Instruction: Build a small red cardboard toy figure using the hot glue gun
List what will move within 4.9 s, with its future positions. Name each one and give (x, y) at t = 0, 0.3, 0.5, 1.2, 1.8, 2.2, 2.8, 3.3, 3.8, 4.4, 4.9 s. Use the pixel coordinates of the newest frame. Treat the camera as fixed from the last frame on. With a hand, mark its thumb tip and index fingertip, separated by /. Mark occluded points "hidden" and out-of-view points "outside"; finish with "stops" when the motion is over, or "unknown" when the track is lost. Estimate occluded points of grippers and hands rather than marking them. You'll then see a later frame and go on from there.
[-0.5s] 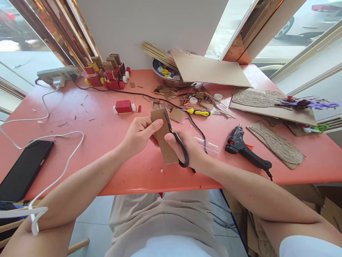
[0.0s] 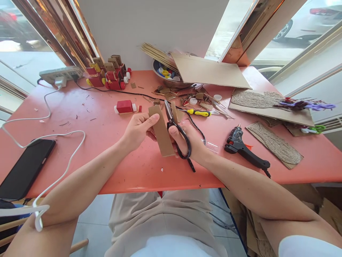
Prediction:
red printed cardboard piece with brown back: (161, 131) (150, 112) (149, 109) (150, 108) (148, 105) (156, 112) (157, 108) (153, 105) (157, 108) (157, 108) (154, 111)
black-handled scissors: (174, 126) (192, 109) (195, 108) (190, 111) (242, 91) (198, 108) (196, 108) (171, 129) (168, 129) stops
thin cardboard strip: (174, 112) (179, 115) (181, 116) (188, 120) (194, 124) (196, 124) (199, 125) stops
left hand: (168, 113)/(157, 126) (146, 96)/(144, 108) (144, 98)/(141, 105) (151, 108)/(143, 107) (146, 104)/(140, 104) (155, 112)/(146, 110) (153, 108)/(144, 109) (156, 109)/(146, 109) (161, 114)/(152, 113) stops
right hand: (163, 123)/(172, 141) (195, 96)/(181, 118) (189, 103)/(178, 114) (172, 117)/(179, 121) (202, 97)/(210, 89) (168, 121)/(179, 116) (176, 112)/(181, 120) (164, 130)/(164, 140) (159, 127)/(163, 140) (149, 127)/(167, 142) (149, 136)/(168, 144)

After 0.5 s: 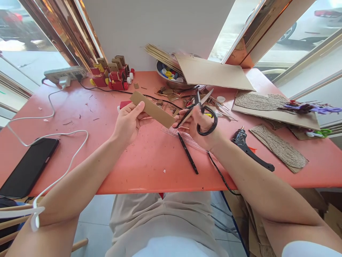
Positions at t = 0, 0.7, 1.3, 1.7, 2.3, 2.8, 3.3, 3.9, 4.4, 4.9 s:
red printed cardboard piece with brown back: (152, 110) (154, 109) (151, 106) (159, 113) (160, 109) (157, 106) (161, 109) (160, 109) (158, 112) (152, 114)
black-handled scissors: (199, 110) (194, 113) (248, 94) (202, 110) (201, 110) (174, 130) (172, 131) (171, 130) (171, 132) (183, 119)
thin cardboard strip: (185, 118) (192, 122) (198, 125) (200, 126) (203, 127) stops
left hand: (147, 98)/(144, 105) (154, 109)/(146, 108) (150, 105)/(143, 105) (158, 113)/(149, 111) (156, 109)/(147, 110) (159, 110)/(150, 110) (165, 115)/(155, 113) (163, 115)/(154, 113) (164, 116)/(153, 114) (169, 119)/(158, 116)
right hand: (194, 105)/(181, 116) (176, 118)/(182, 122) (207, 99)/(214, 91) (171, 122)/(182, 118) (181, 113)/(184, 122) (168, 132)/(167, 141) (163, 129)/(166, 141) (153, 128)/(170, 143) (152, 136)/(170, 146) (157, 128)/(174, 132)

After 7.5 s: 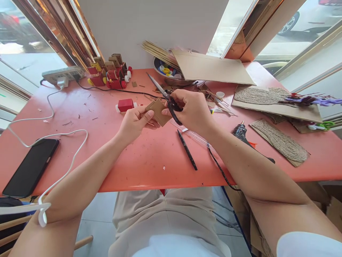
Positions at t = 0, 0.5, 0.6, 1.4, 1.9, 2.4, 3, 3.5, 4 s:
red printed cardboard piece with brown back: (156, 114) (156, 115) (156, 115) (156, 108) (155, 105) (155, 105) (153, 105) (153, 109) (153, 112)
black-handled scissors: (168, 99) (165, 104) (165, 104) (170, 96) (167, 101) (166, 103) (169, 98) (175, 89) (174, 97)
small brown cardboard rectangle: (159, 109) (155, 109) (156, 108) (158, 104) (156, 101) (157, 102) (159, 101) (161, 96) (160, 101)
left hand: (163, 109)/(156, 117) (165, 114)/(155, 120) (165, 114)/(155, 120) (166, 115)/(162, 112) (160, 110)/(155, 110) (159, 107)/(153, 115) (155, 109)/(151, 111) (147, 109)/(149, 106) (149, 106)/(149, 101)
right hand: (161, 110)/(167, 109) (162, 113)/(169, 111) (161, 113)/(169, 111) (154, 110)/(165, 105) (149, 116)/(162, 110) (152, 116)/(164, 112) (151, 113)/(163, 108) (158, 107)/(170, 101) (156, 114)/(166, 107)

